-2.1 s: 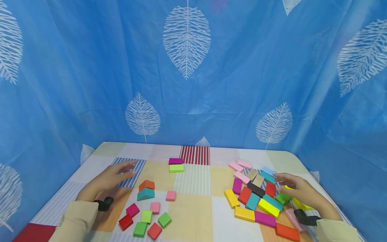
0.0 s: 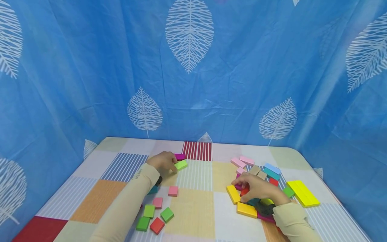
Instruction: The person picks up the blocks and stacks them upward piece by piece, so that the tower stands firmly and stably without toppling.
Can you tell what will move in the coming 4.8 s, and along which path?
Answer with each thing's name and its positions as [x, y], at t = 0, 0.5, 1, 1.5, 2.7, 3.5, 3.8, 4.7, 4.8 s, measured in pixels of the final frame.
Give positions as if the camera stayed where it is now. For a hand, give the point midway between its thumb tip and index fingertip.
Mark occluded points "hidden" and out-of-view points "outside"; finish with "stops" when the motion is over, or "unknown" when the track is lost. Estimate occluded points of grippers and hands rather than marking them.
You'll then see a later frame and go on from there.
lime green block: [181, 165] [186, 175] [191, 182] [192, 187] stops
golden yellow block: [233, 194] [229, 192] [217, 188] [204, 188] [200, 187] stops
magenta block: [180, 157] [180, 157] [180, 157] [180, 157] [180, 157] [178, 157] [181, 161] [189, 163] [194, 164]
magenta block: [238, 186] [238, 186] [238, 186] [238, 186] [238, 186] [238, 181] [239, 181] [232, 183] [229, 182]
left hand: [177, 170] [186, 174] [189, 184] [190, 190] [188, 186] [177, 157] [178, 163] [189, 165] [194, 166]
right hand: [238, 195] [233, 194] [221, 190] [209, 190] [205, 187] [243, 180] [244, 183] [235, 186] [233, 185]

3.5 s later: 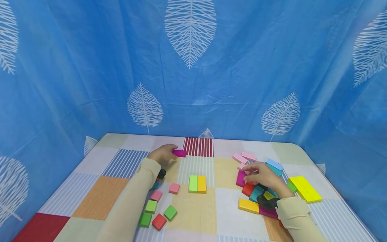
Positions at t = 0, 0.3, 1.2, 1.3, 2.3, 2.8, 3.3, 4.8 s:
magenta block: [180, 153] [183, 157] [191, 159] [196, 160] [211, 183] stops
magenta block: [241, 179] [241, 179] [234, 180] [231, 179] [222, 183] stops
left hand: [178, 153] [180, 160] [191, 161] [195, 162] [211, 186] [206, 187] [193, 188] [193, 183]
right hand: [245, 176] [246, 179] [237, 183] [235, 182] [225, 186] [221, 187] [221, 187] [253, 202]

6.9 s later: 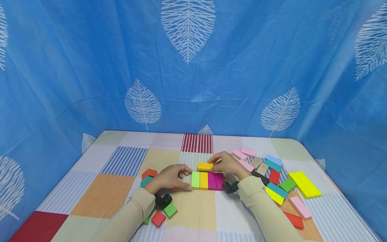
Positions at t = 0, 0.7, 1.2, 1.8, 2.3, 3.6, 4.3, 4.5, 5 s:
red block: [248, 182] [248, 182] [248, 182] [248, 182] [248, 184] [224, 169] [215, 169] stops
right hand: [211, 168] [206, 169] [205, 169] [234, 166] [251, 180] [230, 171] [221, 170] [221, 171] [227, 169]

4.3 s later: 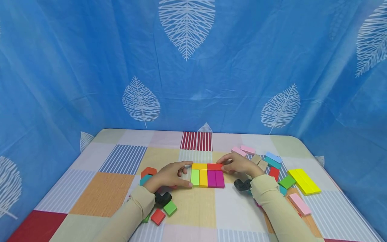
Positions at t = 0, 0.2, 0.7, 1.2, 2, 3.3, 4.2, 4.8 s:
teal block: [255, 191] [255, 191] [255, 191] [255, 191] [252, 191] [214, 196] [199, 191] [199, 190]
right hand: [221, 168] [221, 169] [227, 167] [251, 177] [254, 191] [223, 199] [208, 194] [209, 193]

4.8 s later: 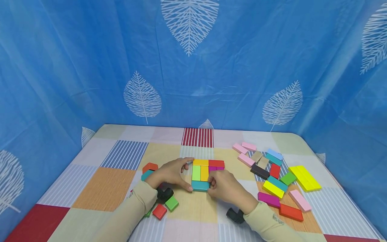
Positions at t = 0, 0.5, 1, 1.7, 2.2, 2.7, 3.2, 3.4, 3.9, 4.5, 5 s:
magenta block: [268, 200] [268, 200] [269, 201] [253, 197] [237, 193] [223, 190] [219, 187] stops
dark brown block: [260, 172] [260, 172] [260, 172] [260, 172] [260, 172] [260, 172] [260, 172] [260, 172] [259, 172] [257, 171] [249, 176]
right hand: [211, 189] [238, 189] [271, 197] [258, 201] [245, 197] [231, 193] [227, 191] [227, 191] [243, 176] [262, 175] [252, 178]

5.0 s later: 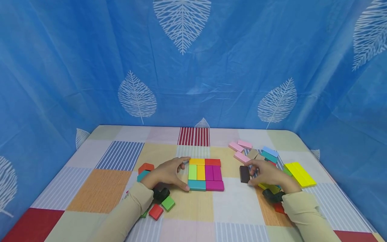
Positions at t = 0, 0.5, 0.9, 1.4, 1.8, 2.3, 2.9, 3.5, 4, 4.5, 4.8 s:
dark brown block: [244, 174] [233, 171] [217, 168] [203, 170] [198, 171] stops
bright yellow block: [264, 186] [264, 186] [264, 186] [264, 186] [264, 186] [264, 186] [264, 186] [264, 186] [268, 188] [256, 185] [249, 182]
right hand: [248, 176] [236, 173] [219, 170] [205, 171] [201, 172] [203, 171] [241, 171] [273, 186] [271, 187] [259, 187] [253, 183]

